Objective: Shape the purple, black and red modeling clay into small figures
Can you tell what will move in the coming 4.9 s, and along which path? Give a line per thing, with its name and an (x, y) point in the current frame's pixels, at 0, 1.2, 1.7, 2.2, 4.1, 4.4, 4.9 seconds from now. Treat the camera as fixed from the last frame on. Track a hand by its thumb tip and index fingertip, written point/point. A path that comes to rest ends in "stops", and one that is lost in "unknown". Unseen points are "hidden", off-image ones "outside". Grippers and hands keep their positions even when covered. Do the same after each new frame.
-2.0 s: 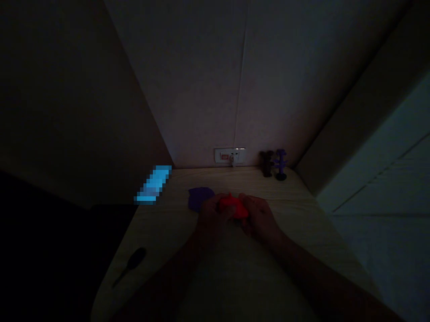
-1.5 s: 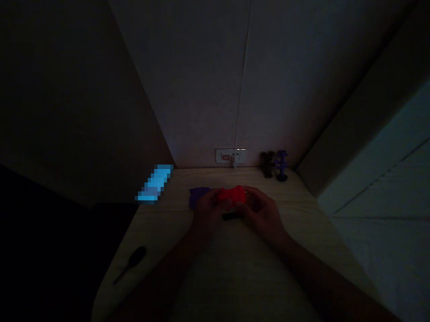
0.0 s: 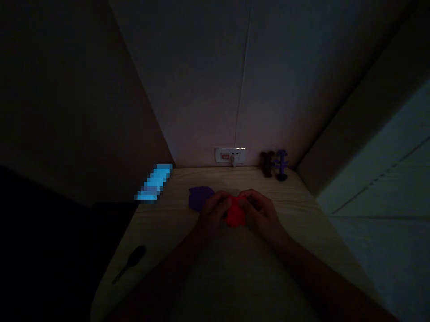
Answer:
red modeling clay: (235, 212) (237, 202) (236, 205) (235, 199) (233, 201) (236, 202) (217, 198)
left hand: (235, 198)/(232, 204) (234, 199)/(228, 195) (237, 210)/(238, 191) (227, 199)/(229, 196) unknown
right hand: (237, 199)/(238, 203) (231, 210)/(228, 193) (235, 211)/(228, 203) (235, 207)/(236, 194) (240, 203)/(231, 184) (242, 211)/(240, 179) (238, 205)/(236, 183)

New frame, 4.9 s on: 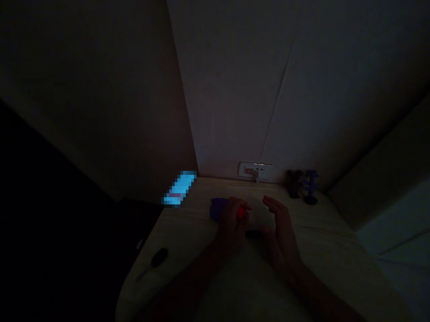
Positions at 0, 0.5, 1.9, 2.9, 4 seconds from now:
red modeling clay: (241, 213) (237, 220) (231, 135) (219, 196) (252, 202)
left hand: (248, 210)/(249, 212) (254, 217)/(244, 226) (242, 119)/(240, 143) (227, 171)/(222, 198) (238, 180)/(261, 195)
right hand: (265, 224)/(263, 201) (261, 223)/(258, 206) (254, 224)/(247, 216) (256, 225)/(248, 219) (281, 216)/(271, 196)

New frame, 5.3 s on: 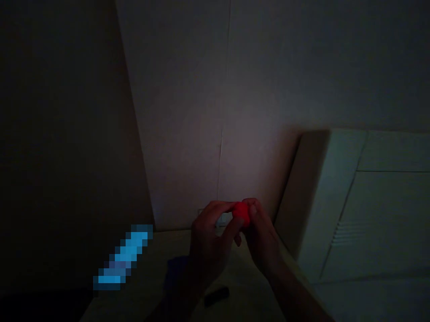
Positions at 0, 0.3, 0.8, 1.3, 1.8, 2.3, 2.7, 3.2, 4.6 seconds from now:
red modeling clay: (241, 213) (239, 226) (238, 231) (236, 218) (233, 220) (216, 231) (214, 236) (213, 242) (214, 242)
left hand: (240, 216)/(240, 208) (236, 220)/(241, 223) (239, 224)/(240, 232) (232, 220)/(232, 217) (224, 229)/(234, 227) (217, 226)/(222, 228) (207, 210)/(217, 240) (192, 205)/(224, 218) (209, 206)/(229, 228)
right hand: (252, 203)/(240, 212) (247, 215)/(238, 224) (244, 218)/(244, 240) (237, 219)/(236, 218) (239, 223)/(235, 219) (223, 238)/(224, 245) (212, 247)/(218, 260) (217, 253)/(219, 232) (215, 247)/(215, 253)

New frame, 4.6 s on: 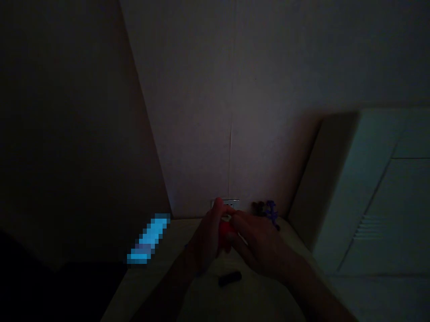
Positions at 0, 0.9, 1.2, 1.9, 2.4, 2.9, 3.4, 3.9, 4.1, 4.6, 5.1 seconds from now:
red modeling clay: (226, 231) (234, 218) (238, 220) (232, 221) (236, 228) (241, 235) (237, 221) (242, 238) (241, 233) (240, 229) (244, 212)
left hand: (219, 197)/(240, 218) (240, 212)/(241, 222) (234, 209)/(235, 229) (229, 203)/(231, 219) (235, 210)/(231, 230) (234, 204)/(234, 209) (238, 206)/(236, 222) (241, 209)/(236, 229) (241, 205)/(235, 225) (238, 205)/(231, 227) (238, 205)/(238, 204)
right hand: (226, 236)/(226, 240) (244, 209)/(239, 237) (241, 214)/(239, 237) (237, 214)/(235, 238) (236, 217)/(234, 243) (248, 208)/(243, 244) (247, 203)/(244, 227) (242, 209)/(251, 233) (244, 208)/(250, 232) (246, 209)/(249, 236) (250, 201)/(242, 210)

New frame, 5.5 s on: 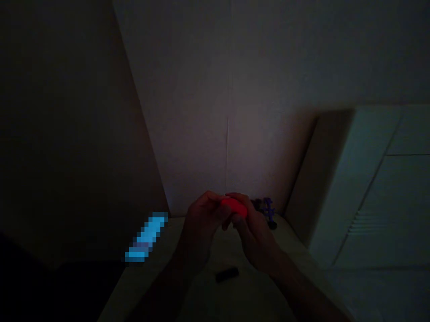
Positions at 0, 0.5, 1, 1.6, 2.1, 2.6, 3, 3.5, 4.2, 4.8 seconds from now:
red modeling clay: (234, 207) (243, 211) (260, 210) hidden hidden hidden hidden hidden (232, 208) (238, 208)
left hand: (231, 202)/(226, 207) (244, 218)/(243, 214) (250, 225)/(253, 218) (212, 199)/(216, 199) (224, 208)/(237, 209) unknown
right hand: (232, 212)/(223, 198) (249, 201)/(240, 194) (242, 199)/(239, 191) (259, 187)/(272, 213) unknown

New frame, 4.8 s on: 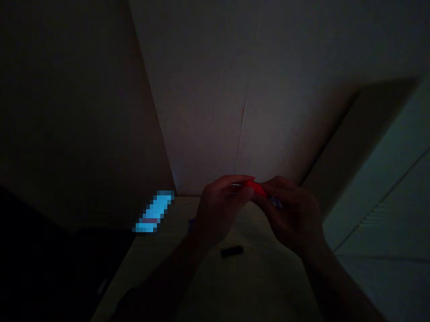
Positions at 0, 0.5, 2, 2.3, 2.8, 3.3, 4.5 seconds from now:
red modeling clay: (256, 189) (257, 192) (267, 202) (262, 195) (260, 199) (262, 203) (271, 192)
left hand: (255, 186)/(255, 181) (260, 189)/(256, 190) (272, 201)/(265, 198) (270, 196)/(264, 196) (259, 187)/(257, 201) (261, 193)/(261, 208) (265, 196)/(268, 191)
right hand: (253, 192)/(245, 194) (254, 189)/(254, 206) (276, 183)/(277, 214) (270, 184)/(267, 209) (261, 192)/(255, 217) (267, 198)/(253, 221) (265, 192)/(262, 207)

